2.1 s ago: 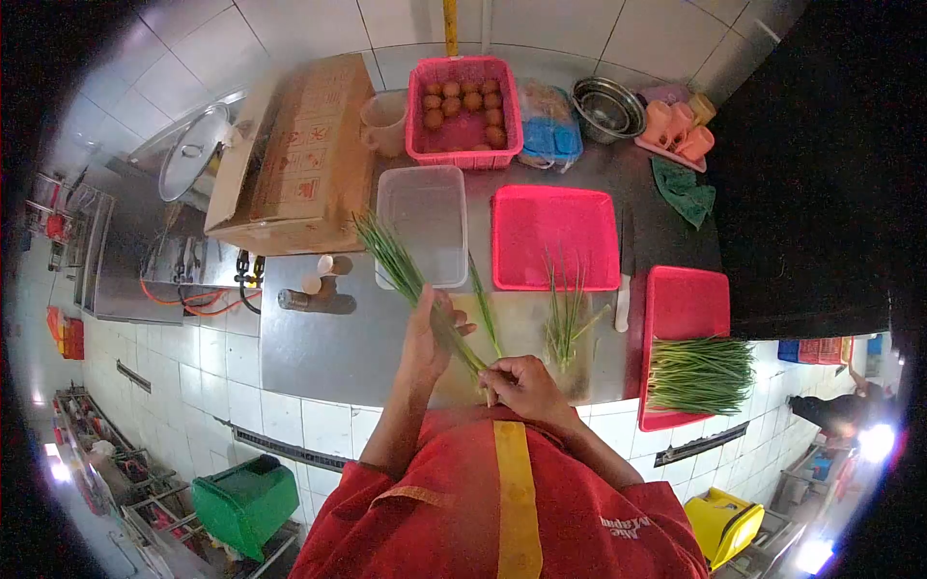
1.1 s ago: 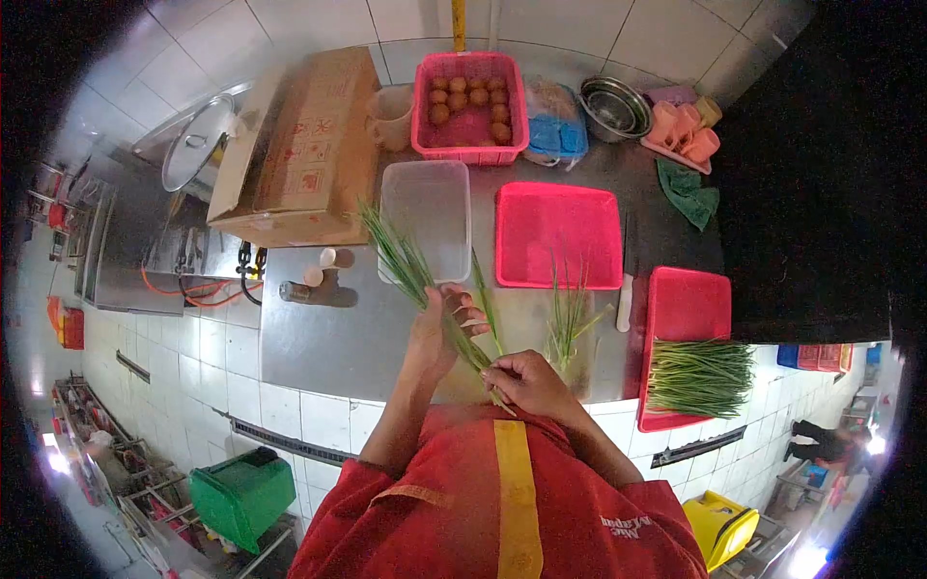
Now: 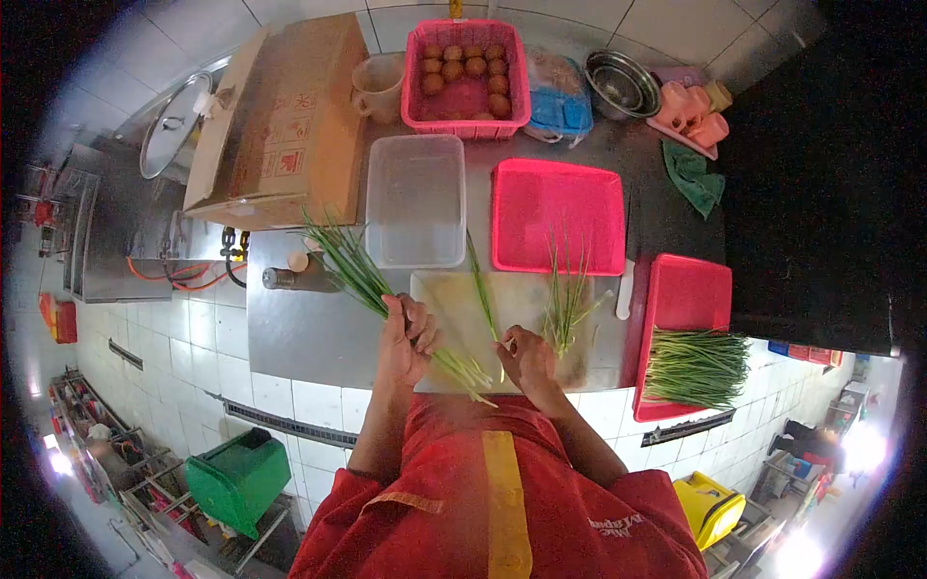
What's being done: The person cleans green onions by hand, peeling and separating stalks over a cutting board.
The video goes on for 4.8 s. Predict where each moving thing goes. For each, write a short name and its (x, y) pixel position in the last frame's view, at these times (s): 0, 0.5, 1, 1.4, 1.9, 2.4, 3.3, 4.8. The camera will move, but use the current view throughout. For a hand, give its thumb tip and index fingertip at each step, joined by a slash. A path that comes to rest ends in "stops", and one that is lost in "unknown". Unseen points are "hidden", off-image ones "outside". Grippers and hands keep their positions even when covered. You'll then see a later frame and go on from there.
large bunch of green onions: (388, 305) (382, 294) (461, 270) (441, 278) (442, 288) (368, 283) (434, 269) (406, 274)
single green onion stalk: (485, 301) (495, 300) (500, 308) (472, 304) (450, 304) (428, 304) (476, 292) (455, 299)
left hand: (381, 297)/(410, 317) (379, 287)/(405, 314) (498, 324)/(501, 320) (484, 322)/(477, 322) (490, 320)/(479, 333) (427, 297)/(429, 298) (479, 318)/(475, 315) (458, 304)/(454, 312)
right hand: (499, 346)/(507, 340) (509, 346)/(510, 346) (514, 348)/(504, 350) (502, 350)/(497, 350) (519, 336)/(506, 336) (532, 335)/(527, 339) (499, 350)/(499, 345) (515, 333)/(510, 337)

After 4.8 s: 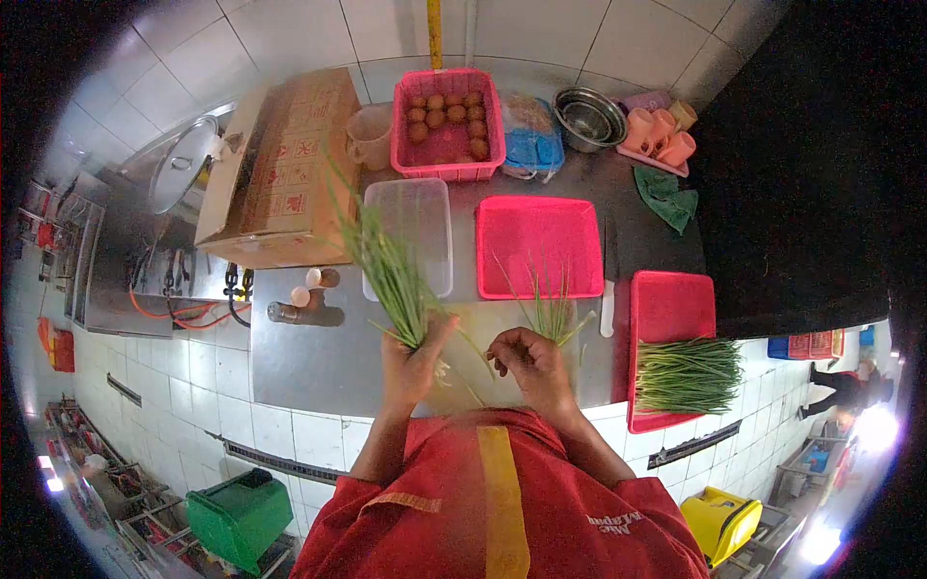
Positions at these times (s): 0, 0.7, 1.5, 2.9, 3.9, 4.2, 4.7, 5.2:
large bunch of green onions: (400, 297) (378, 295) (382, 296) (399, 313) (392, 309) (340, 318) (326, 328) (367, 324)
left hand: (446, 321)/(443, 329) (430, 313)/(433, 313) (435, 319)/(438, 320) (389, 307)/(428, 281) (398, 305)/(424, 324) (329, 298)/(357, 315) (313, 315)/(338, 322) (348, 300)/(366, 323)
right hand: (499, 346)/(495, 350) (550, 349)/(551, 342) (503, 363)/(499, 364) (468, 371)/(478, 375) (449, 372)/(452, 358) (450, 376)/(456, 372) (477, 389)/(479, 382) (541, 376)/(545, 370)

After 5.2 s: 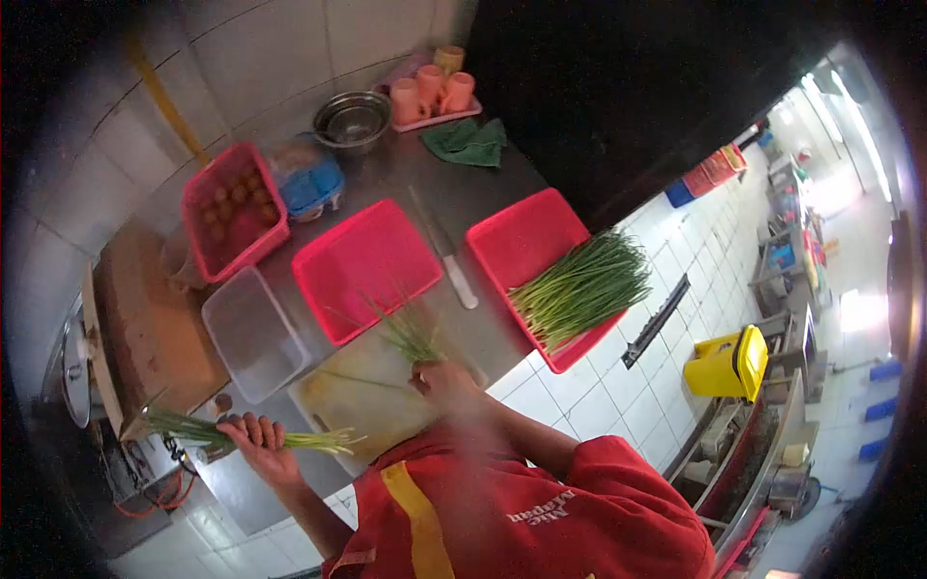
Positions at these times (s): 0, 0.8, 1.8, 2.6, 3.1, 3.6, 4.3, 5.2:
large bunch of green onions: (243, 436) (239, 433) hidden (242, 431) (210, 481) (220, 513) (227, 463) (262, 400)
small handful of green onions: hidden hidden (584, 282) (600, 243) (205, 433) (274, 427) (258, 434) (258, 434)
right hand: (425, 385)/(427, 376) (555, 272)/(540, 260) (556, 287)/(542, 274) (575, 237)/(570, 219) (376, 377)/(353, 377) (383, 422)/(366, 423) (353, 418)/(361, 408) (327, 423)/(325, 418)

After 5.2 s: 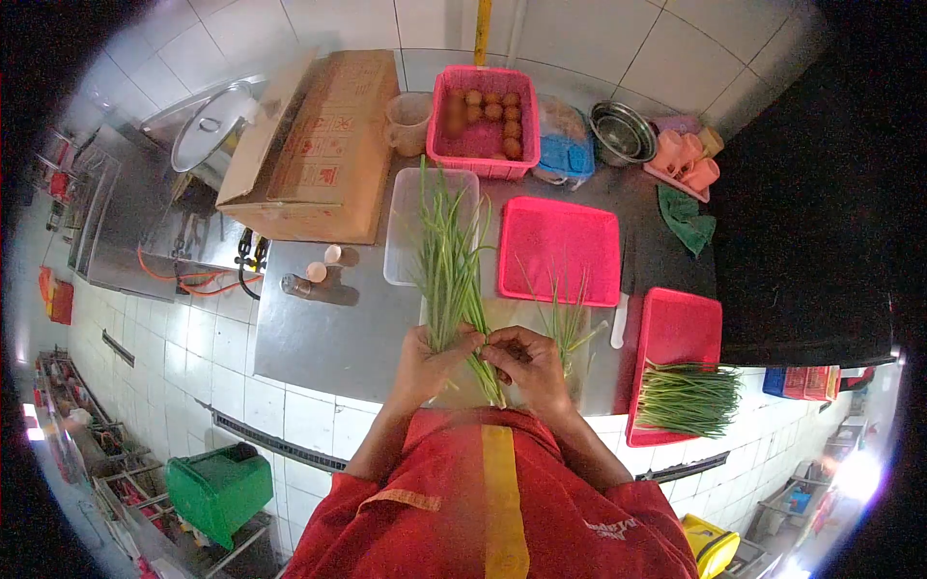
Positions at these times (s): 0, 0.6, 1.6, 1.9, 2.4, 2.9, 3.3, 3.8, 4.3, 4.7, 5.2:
large bunch of green onions: (443, 289) (433, 296) (322, 302) (390, 294) (382, 293) (405, 287) (406, 299) (406, 304) (396, 304) (343, 307) (327, 313)
single green onion stalk: (472, 289) hidden (369, 297) (391, 295) (426, 293) (448, 294) (466, 294) hidden hidden hidden hidden
left hand: (476, 339)/(475, 338) (468, 331)/(469, 334) (351, 290)/(356, 289) (432, 307)/(432, 308) (436, 306)/(434, 310) (451, 312)/(451, 312) (433, 300)/(451, 297) (406, 295)/(442, 287) (392, 294)/(429, 304) (352, 295)/(377, 320) (337, 301)/(355, 328)
right hand: (488, 352)/(486, 346) (500, 339)/(493, 340) (584, 355)/(586, 351) (557, 342)/(560, 336) (499, 367)/(492, 369) (525, 356)/(526, 351) (488, 346)/(485, 347) (468, 374)/(473, 387) (461, 376)/(470, 380) (477, 342)/(479, 345) (476, 370)/(488, 362)

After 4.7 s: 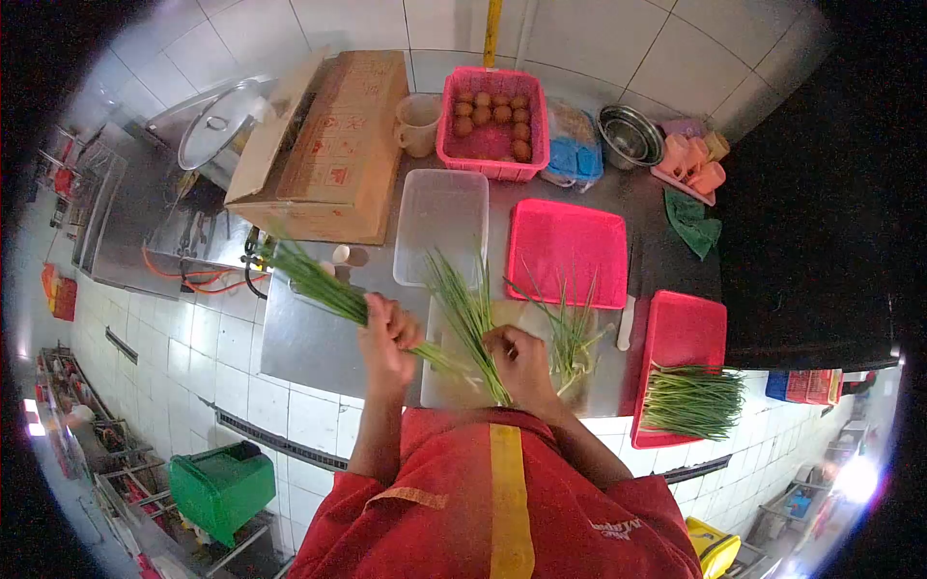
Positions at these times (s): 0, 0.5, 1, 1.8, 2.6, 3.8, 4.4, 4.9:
large bunch of green onions: (355, 307) (338, 313) (383, 299) (438, 286) (464, 288) (415, 300) (430, 300) (420, 297)
single green onion stalk: hidden hidden hidden (521, 319) (499, 304) (572, 297) (496, 306) (496, 306)
left hand: (364, 296)/(388, 320) (348, 301)/(366, 328) (420, 313)/(423, 326) (473, 328)/(476, 329) (486, 336)/(484, 341) (428, 311)/(435, 320) (469, 324)/(471, 325) (467, 323)/(473, 324)
right hand: (486, 343)/(489, 346) (484, 371)/(496, 363) (511, 359)/(511, 358) (521, 343)/(515, 342) (498, 356)/(497, 356) (539, 341)/(535, 348) (490, 371)/(487, 369) (515, 359)/(516, 347)

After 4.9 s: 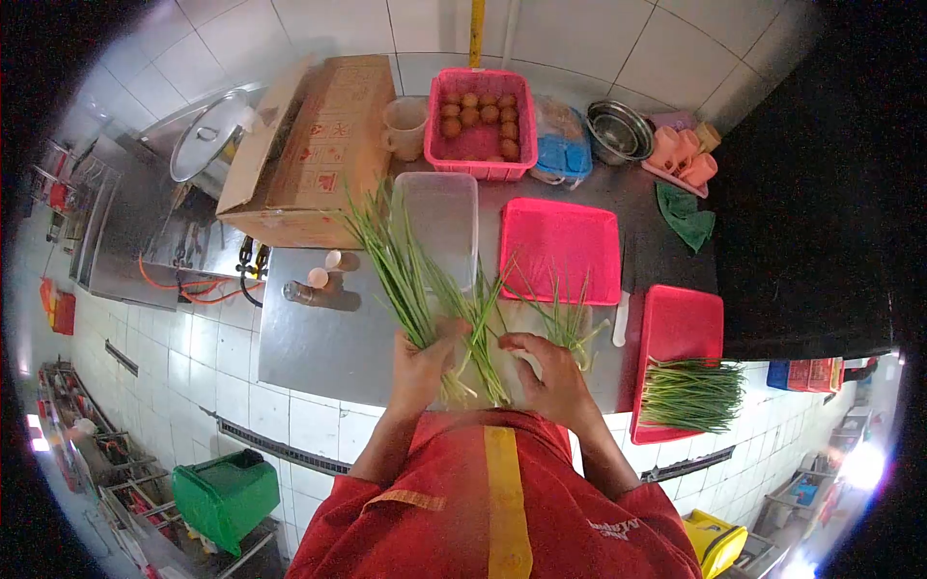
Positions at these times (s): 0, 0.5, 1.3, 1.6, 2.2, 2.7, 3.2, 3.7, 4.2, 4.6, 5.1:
large bunch of green onions: (410, 301) (399, 306) (396, 315) (405, 319) (393, 315) (354, 315) (340, 316) (435, 298) (411, 301) (374, 300) (400, 302)
single green onion stalk: hidden hidden hidden hidden hidden hidden hidden (488, 283) (446, 294) (414, 291) (442, 292)
left hand: (457, 325)/(463, 326) (451, 328)/(457, 321) (394, 298)/(434, 289) (395, 304)/(442, 293) (380, 301)/(404, 334) (339, 304)/(369, 330) (332, 307)/(364, 328) (459, 335)/(459, 334) (456, 326)/(456, 325) (422, 311)/(419, 314) (450, 317)/(446, 320)
right hand: (506, 360)/(508, 347) (482, 362)/(478, 361) (472, 369)/(471, 371) (467, 374)/(469, 379) (462, 382)/(469, 384) (484, 394)/(485, 388) (466, 362)/(473, 368) (478, 363)/(479, 364) (486, 353)/(482, 354) (535, 358)/(534, 358) (556, 358)/(561, 357)

